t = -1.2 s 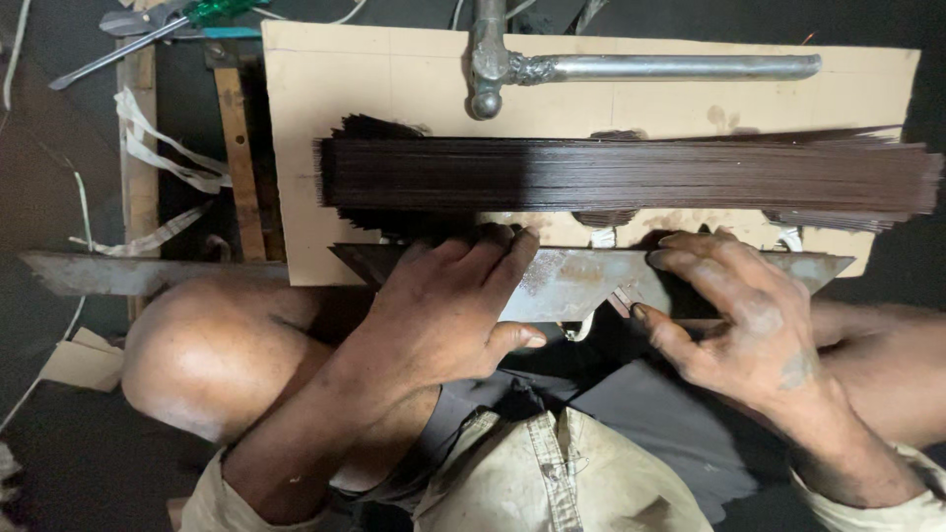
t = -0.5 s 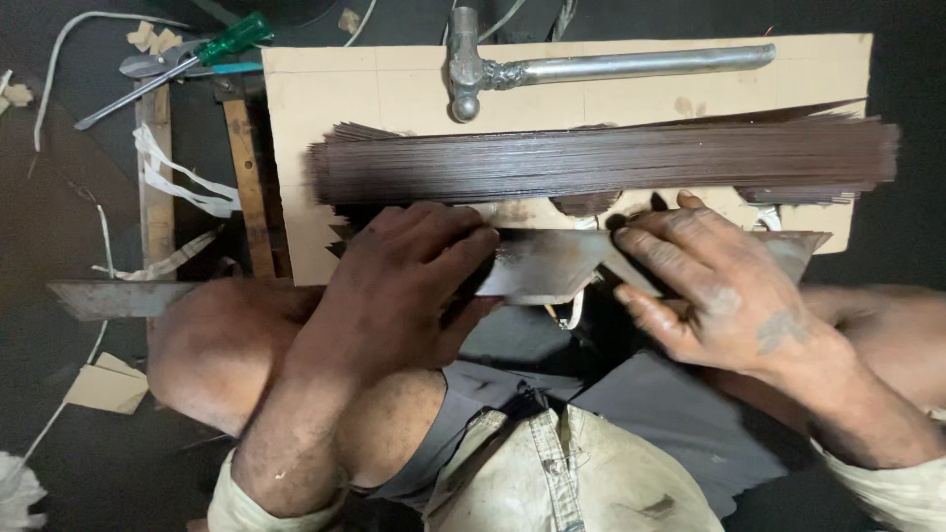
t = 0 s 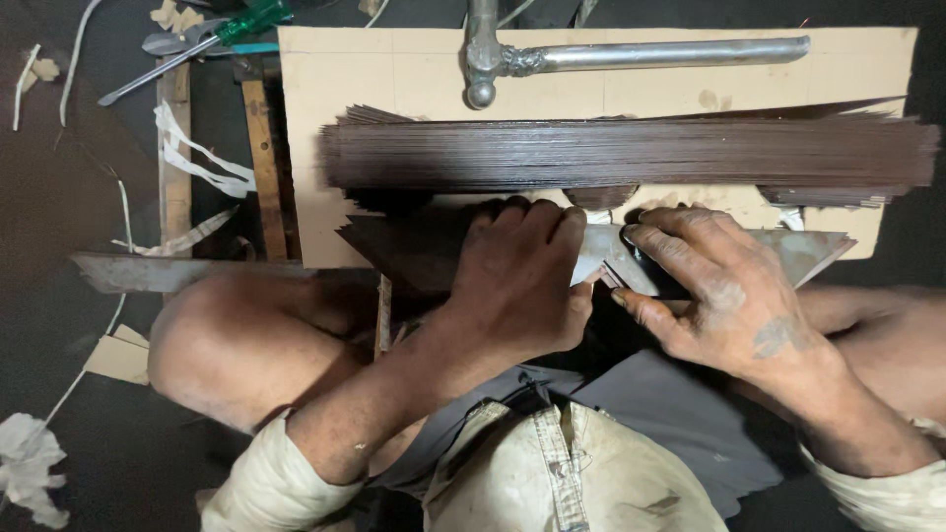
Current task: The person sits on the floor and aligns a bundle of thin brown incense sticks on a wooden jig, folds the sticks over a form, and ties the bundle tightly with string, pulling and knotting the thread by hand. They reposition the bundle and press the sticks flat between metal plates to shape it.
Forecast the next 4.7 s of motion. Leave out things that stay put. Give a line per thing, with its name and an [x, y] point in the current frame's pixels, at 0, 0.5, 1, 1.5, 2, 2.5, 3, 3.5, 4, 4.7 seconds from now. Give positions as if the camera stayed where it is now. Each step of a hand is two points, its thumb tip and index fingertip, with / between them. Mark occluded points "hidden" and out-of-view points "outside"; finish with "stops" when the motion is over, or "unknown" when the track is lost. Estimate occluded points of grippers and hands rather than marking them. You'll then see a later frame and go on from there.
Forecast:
thin tapered metal sheet: [596, 248] [602, 258] [604, 251] [595, 266] [599, 265] [653, 326] [689, 233] [753, 205] [782, 186] [747, 180]
left hand: [582, 291]/[576, 223] [596, 301]/[579, 229] [588, 279]/[584, 217] [585, 274]/[587, 224] [586, 273]/[589, 225] [647, 350]/[647, 291] [614, 227]/[613, 206] [750, 239]/[814, 195] [763, 215]/[863, 148] [816, 213]/[909, 146]
right hand: [631, 296]/[639, 232] [622, 294]/[635, 235] [624, 284]/[647, 233] [630, 295]/[657, 258] [634, 303]/[662, 265] [684, 361]/[725, 311] [929, 298]/outside [892, 238]/[908, 228] [869, 215]/[914, 193] [836, 207]/[875, 188]

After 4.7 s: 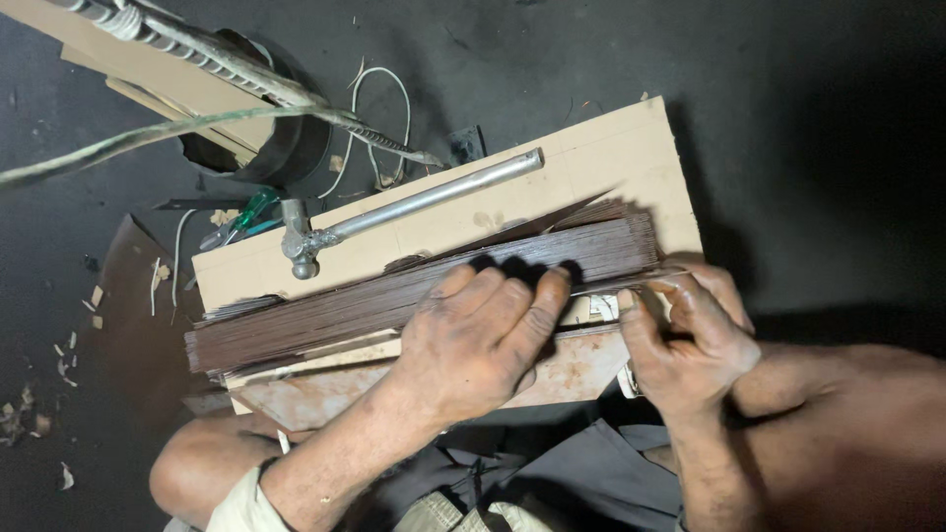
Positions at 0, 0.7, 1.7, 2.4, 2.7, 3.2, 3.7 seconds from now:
thin tapered metal sheet: [476, 310] [488, 319] [434, 317] [440, 330] [443, 334] [443, 332] [416, 331]
left hand: [533, 332]/[560, 268] [588, 319]/[603, 270] [364, 344]/[339, 334] [367, 344]/[337, 342] [361, 354]/[336, 357] [361, 347]/[333, 348] [371, 343]/[347, 340]
right hand: [631, 292]/[656, 268] [664, 295]/[674, 283] [650, 309]/[653, 304] [640, 321]/[642, 321] [641, 324]/[642, 327] [645, 310]/[641, 324] unknown

